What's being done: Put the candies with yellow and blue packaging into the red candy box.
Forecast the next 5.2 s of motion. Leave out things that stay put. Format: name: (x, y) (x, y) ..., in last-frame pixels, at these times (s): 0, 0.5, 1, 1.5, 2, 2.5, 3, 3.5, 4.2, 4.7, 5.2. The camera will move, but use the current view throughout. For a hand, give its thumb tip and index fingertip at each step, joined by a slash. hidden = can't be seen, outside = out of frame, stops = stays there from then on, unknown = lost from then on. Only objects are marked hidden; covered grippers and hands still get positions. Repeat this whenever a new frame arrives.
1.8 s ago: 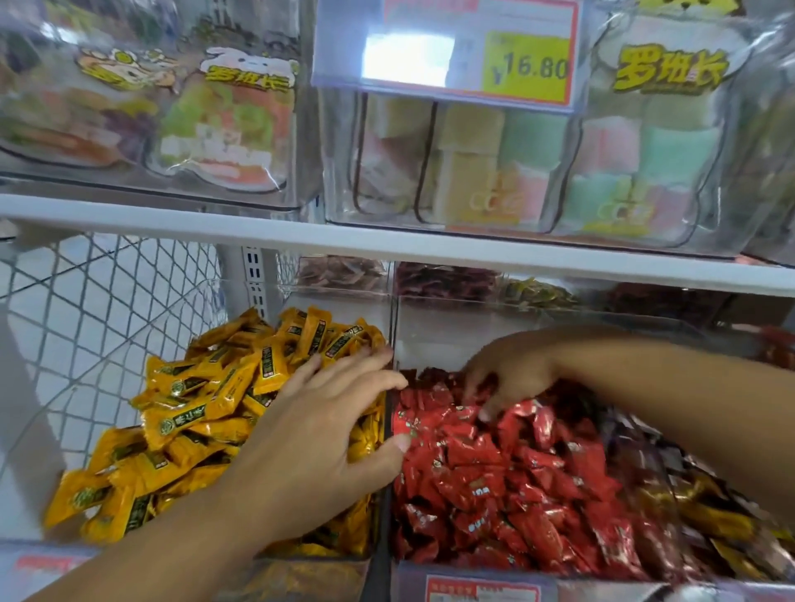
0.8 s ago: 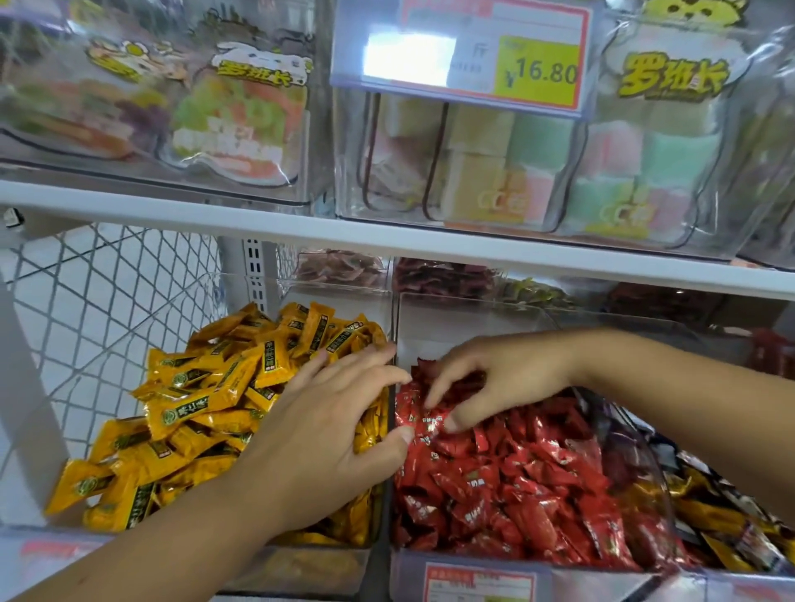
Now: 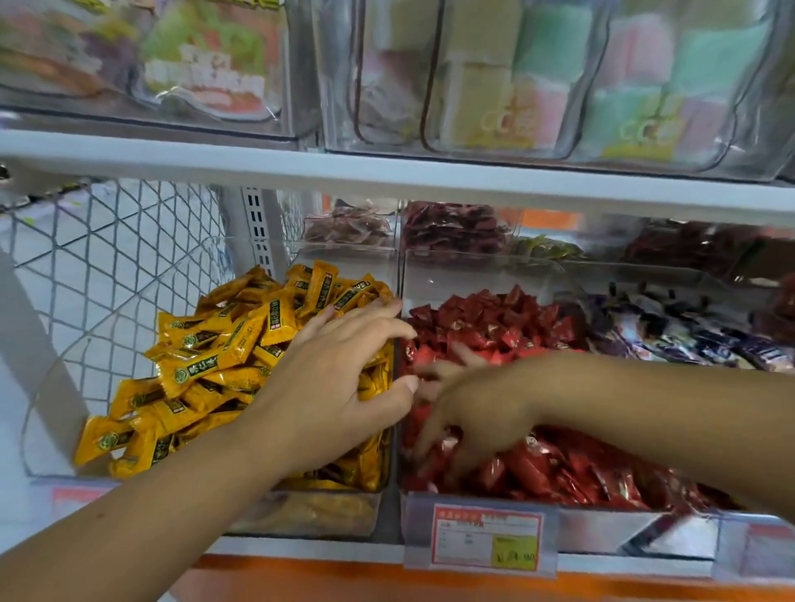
right hand: (444, 477)/(410, 459) (475, 490)/(407, 477) (523, 424)/(455, 385) (446, 474)/(442, 470) (437, 476)/(431, 461) (561, 323)/(547, 300) (583, 427)/(549, 375) (436, 360)/(432, 295) (444, 378)/(444, 317) (452, 317)/(479, 306) (517, 292)/(495, 285)

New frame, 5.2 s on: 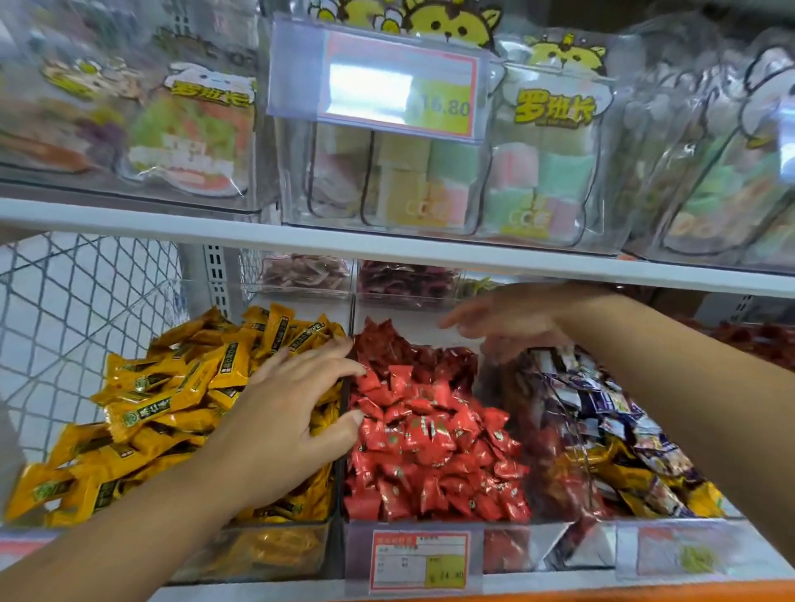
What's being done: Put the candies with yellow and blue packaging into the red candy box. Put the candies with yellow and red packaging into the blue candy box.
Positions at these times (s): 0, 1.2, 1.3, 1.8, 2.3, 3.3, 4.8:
bunch of yellow wrapped candies: hidden hidden hidden hidden hidden (597, 437) (622, 377)
left hand: (363, 411)/(377, 362) (360, 412)/(375, 361) (361, 412)/(374, 360) (375, 412)/(380, 356) (395, 401)/(388, 345) (623, 442)/(610, 413) (659, 386)/(633, 363)
right hand: (455, 332)/(437, 325) (397, 462)/(384, 385) (415, 458)/(408, 378) (421, 505)/(415, 413) (471, 429)/(446, 415) (594, 457)/(584, 439) (637, 389)/(635, 356)

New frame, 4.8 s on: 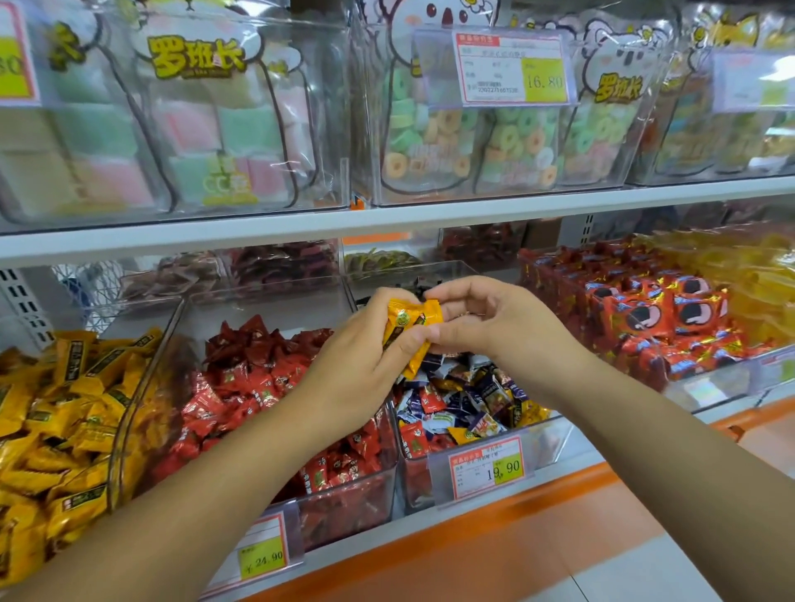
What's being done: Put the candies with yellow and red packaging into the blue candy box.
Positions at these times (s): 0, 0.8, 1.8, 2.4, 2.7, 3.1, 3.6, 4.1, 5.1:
bunch of yellow wrapped candies: (411, 325) (383, 320) (394, 312) (373, 311) (366, 314) (359, 312) (242, 329) outside hidden
bunch of yellow wrapped candies: hidden hidden hidden (500, 395) (470, 391) (471, 376) (379, 341) (118, 308) hidden
left hand: (427, 326)/(422, 308) (418, 328)/(417, 304) (425, 326)/(419, 288) (395, 329)/(399, 286) (390, 331)/(395, 292) (382, 327)/(386, 287) (264, 343)/(262, 310) (12, 385)/outside (359, 379)/(376, 326)
right hand: (428, 333)/(426, 301) (445, 404)/(453, 403) (511, 400)/(507, 396) (477, 378)/(494, 368) (448, 399)/(481, 380) (455, 385)/(492, 381) (353, 338)/(378, 349) (83, 328)/(117, 319) (466, 368)/(455, 377)

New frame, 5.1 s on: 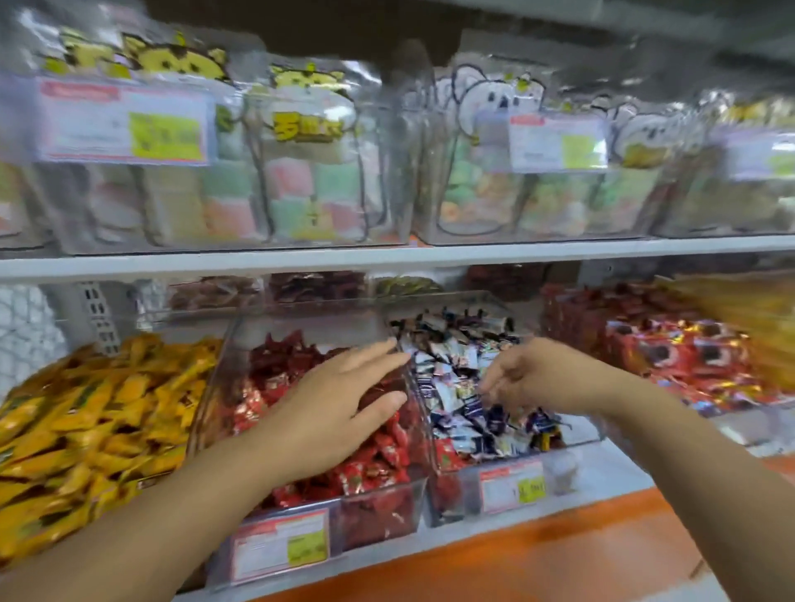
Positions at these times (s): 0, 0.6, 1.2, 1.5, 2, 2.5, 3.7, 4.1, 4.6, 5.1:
yellow wrapped candy: hidden (439, 445) (439, 443) (447, 434) (447, 367) (403, 351) (314, 356) (314, 356) (332, 377) (354, 416)
red wrapped candy: hidden (478, 402) (452, 433) (464, 440) (458, 387) (446, 449) hidden (437, 373) hidden hidden
left hand: (403, 393)/(417, 347) (419, 394)/(435, 364) (420, 408)/(436, 364) (419, 403)/(437, 366) (449, 375)/(456, 345) (405, 355)/(409, 337) (316, 350)/(335, 328) (319, 362)/(334, 331) (332, 377)/(350, 353) (363, 414)/(382, 387)
right hand: (495, 392)/(485, 399) (473, 411)/(474, 396) (427, 457)/(420, 442) (451, 411)/(447, 419) (457, 361)/(449, 368) (439, 455)/(436, 454) (429, 422)/(420, 415) (442, 370)/(445, 378) (441, 457)/(449, 451) (439, 497)/(426, 463)

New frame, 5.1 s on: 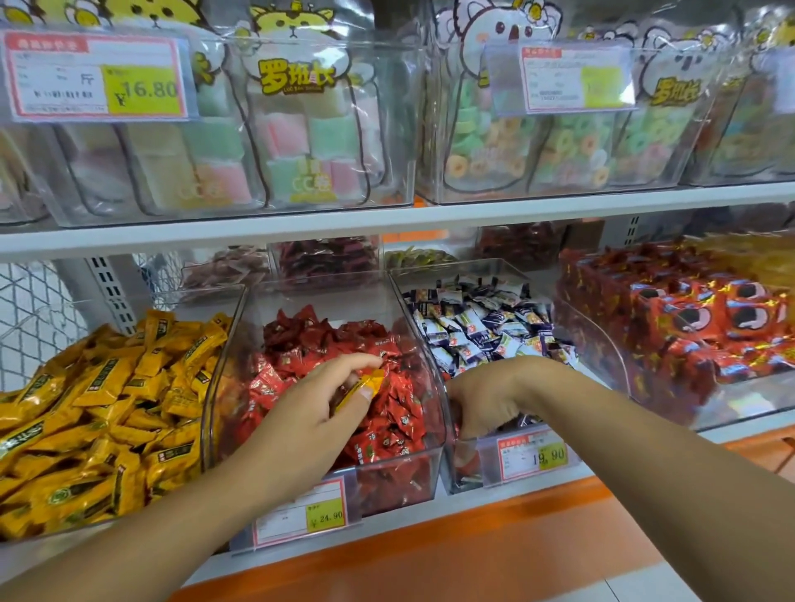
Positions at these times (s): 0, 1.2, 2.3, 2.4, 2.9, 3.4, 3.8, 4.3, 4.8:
yellow wrapped candy: (361, 387) (383, 363) (384, 366) (383, 364) (385, 367) (375, 364) (324, 347) hidden hidden
bunch of red wrapped candies: hidden (481, 367) (473, 411) (465, 409) (459, 416) (473, 400) (410, 298) hidden hidden
left hand: (371, 385)/(390, 358) (395, 363)/(411, 328) (391, 363)/(407, 330) (391, 363)/(407, 330) (390, 367)/(406, 333) (381, 363)/(398, 329) (330, 350)/(344, 310) (163, 349)/(158, 316) (279, 343)/(302, 312)
right hand: (453, 466)/(439, 433) (493, 345)/(478, 346) (476, 423)/(443, 405) (462, 427)/(443, 408) (456, 443)/(469, 434) (469, 421)/(453, 408) (390, 310)/(387, 295) (355, 318)/(340, 317) (453, 344)/(441, 346)

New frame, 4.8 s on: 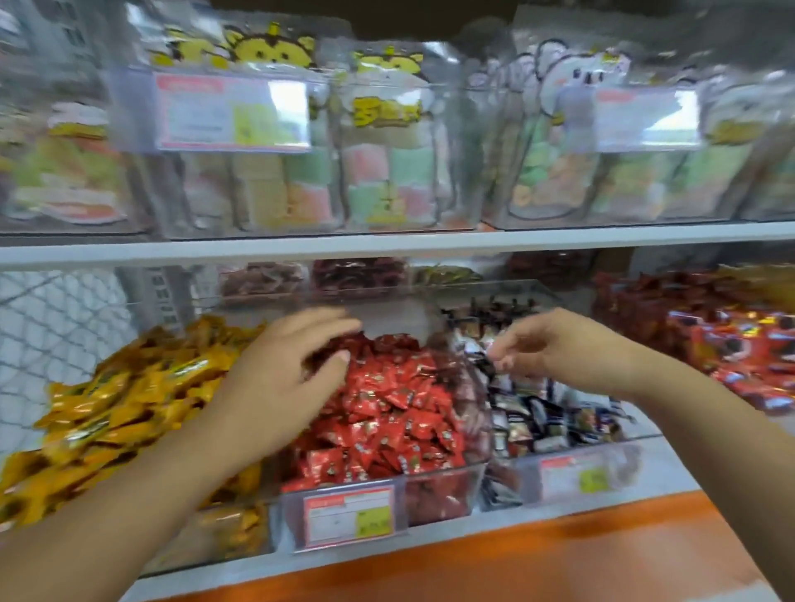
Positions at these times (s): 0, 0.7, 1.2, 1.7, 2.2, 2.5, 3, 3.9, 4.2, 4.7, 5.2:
small bunch of red wrapped candies: hidden (514, 425) (528, 397) (542, 369) (514, 399) (509, 403) (528, 351) hidden hidden hidden hidden
left hand: (349, 353)/(364, 324) (476, 406)/(499, 367) (475, 405)/(498, 369) (473, 405)/(497, 368) (472, 403)/(498, 368) (472, 405)/(496, 366) (472, 404)/(498, 365) (471, 412)/(496, 363) (506, 410)/(513, 352) (508, 415)/(501, 353) (507, 416)/(502, 354)
right hand: (503, 363)/(492, 364) (514, 429)/(516, 418) (486, 387)/(467, 370) (540, 363)/(534, 371) (499, 401)/(484, 371) (494, 407)/(483, 383) (523, 355)/(524, 355) (573, 418)/(552, 367) (514, 394)/(513, 364) (593, 435)/(581, 406) (563, 358)/(562, 342)

